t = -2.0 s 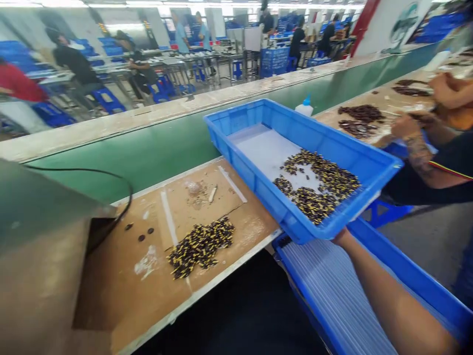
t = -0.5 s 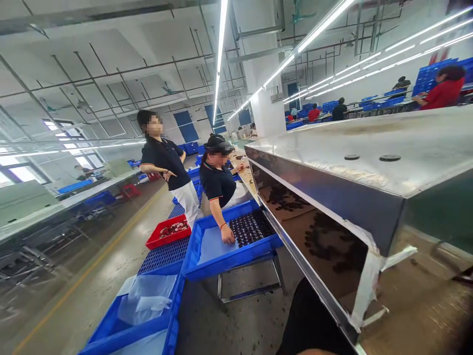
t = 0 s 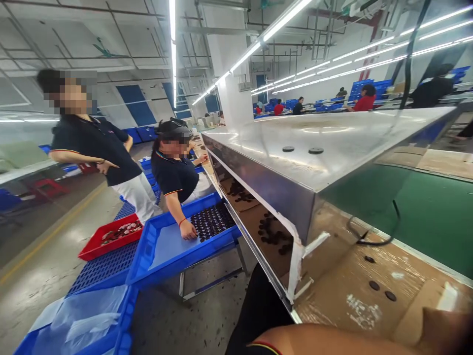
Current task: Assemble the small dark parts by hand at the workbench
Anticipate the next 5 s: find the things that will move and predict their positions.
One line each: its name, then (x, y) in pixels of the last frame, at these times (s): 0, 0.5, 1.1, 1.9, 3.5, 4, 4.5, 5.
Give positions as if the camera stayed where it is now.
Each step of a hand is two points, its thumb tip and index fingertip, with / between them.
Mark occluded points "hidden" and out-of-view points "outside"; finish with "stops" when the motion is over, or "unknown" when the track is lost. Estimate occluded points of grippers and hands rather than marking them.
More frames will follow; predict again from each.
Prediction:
small dark round disc: hidden (446, 297) outside outside hidden hidden hidden hidden

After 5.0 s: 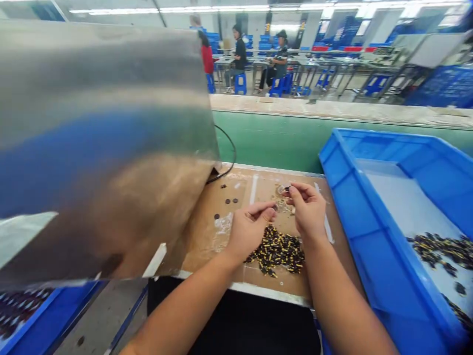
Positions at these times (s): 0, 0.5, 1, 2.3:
small dark round disc: (275, 206) (264, 193) (260, 193) (258, 191)
small black and yellow clip: (287, 188) (275, 194) (268, 199) (264, 195)
left hand: (276, 210)/(276, 205) (266, 193)/(267, 188) (261, 195)/(260, 190) (257, 192)/(255, 191)
right hand: (291, 187)/(290, 186) (278, 194)/(277, 193) (271, 199)/(270, 198) (266, 203)/(265, 193)

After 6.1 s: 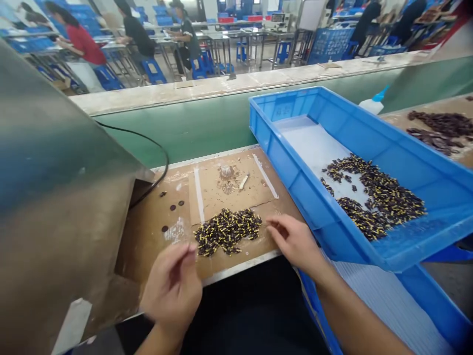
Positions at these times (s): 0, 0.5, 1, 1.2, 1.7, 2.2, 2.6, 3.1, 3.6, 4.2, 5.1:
small black and yellow clip: hidden (265, 205) (226, 159) (225, 161) (223, 164) (222, 158) (212, 179) (213, 181) (212, 181) (212, 182) (204, 179)
left hand: (193, 245)/(187, 238) (204, 178)/(201, 172) (200, 181)/(202, 180) (205, 182)/(201, 178) (203, 182)/(201, 179) (199, 181)/(199, 182) (206, 182)/(205, 180) (206, 182)/(204, 181) (206, 182)/(206, 182) (208, 184)/(205, 180) (192, 180)/(194, 181)
right hand: (269, 234)/(264, 231) (264, 208)/(263, 205) (229, 157)/(225, 156) (228, 161)/(224, 160) (226, 163)/(222, 162) (225, 156)/(223, 155) (213, 176)/(213, 177) (214, 176)/(215, 177) (214, 178)/(214, 178) (212, 179)/(213, 179) (209, 181)/(207, 176)

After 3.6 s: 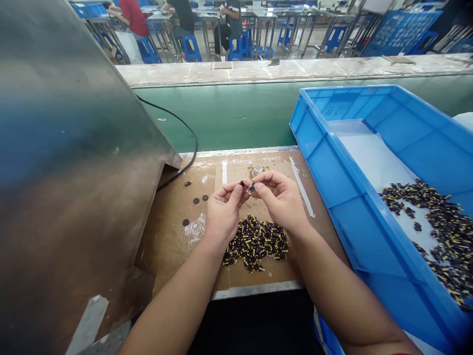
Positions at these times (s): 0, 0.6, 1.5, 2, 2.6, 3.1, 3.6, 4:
small dark round disc: (242, 183) (242, 182) (230, 182) (230, 182) (235, 185) (237, 185) (238, 186) (243, 183)
small black and yellow clip: (251, 187) (252, 190) (244, 185) (237, 187) (238, 187) (239, 186) (239, 188) (244, 184)
left hand: (243, 186)/(241, 185) (244, 189)/(241, 184) (229, 183)/(229, 182) (228, 185)/(228, 181) (234, 187)/(231, 183) (238, 189)/(235, 184) (238, 189)/(235, 183) (243, 195)/(244, 181)
right hand: (255, 185)/(253, 184) (253, 186)/(254, 186) (250, 189)/(247, 182) (242, 196)/(240, 184) (243, 194)/(240, 185) (245, 195)/(239, 188) (246, 197)/(240, 189) (254, 195)/(247, 192)

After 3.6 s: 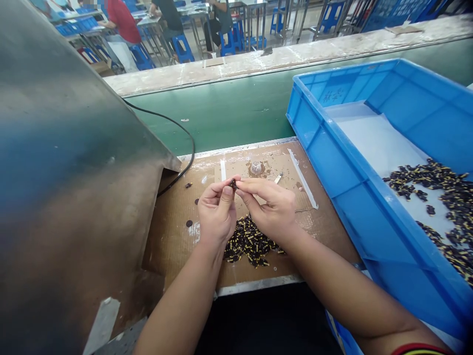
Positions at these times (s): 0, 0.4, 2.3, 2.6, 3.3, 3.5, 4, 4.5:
small dark round disc: hidden hidden hidden hidden (211, 296) (240, 256) (234, 192) (226, 180)
small black and yellow clip: hidden hidden hidden hidden hidden hidden (288, 175) (258, 158)

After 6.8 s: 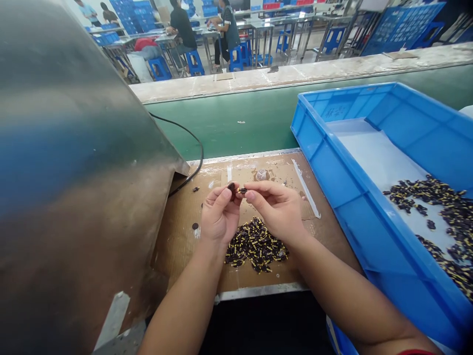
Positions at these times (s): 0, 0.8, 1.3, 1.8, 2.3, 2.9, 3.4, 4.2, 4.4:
small dark round disc: (232, 187) (237, 187) (242, 187) (243, 184) (240, 188) (242, 189) (242, 197) stops
left hand: (231, 192)/(228, 190) (237, 193)/(232, 189) (242, 194)/(237, 189) (240, 194)/(240, 181) (240, 197)/(240, 185) (238, 197)/(238, 187) (240, 200)/(236, 198) (240, 198)/(237, 197) (238, 195)/(236, 196)
right hand: (246, 196)/(245, 186) (247, 195)/(240, 184) (252, 194)/(242, 188) (251, 193)/(245, 188) (249, 198)/(243, 195) (255, 195)/(247, 189) (253, 203)/(247, 200) (253, 201)/(246, 198) (253, 200)/(246, 194)

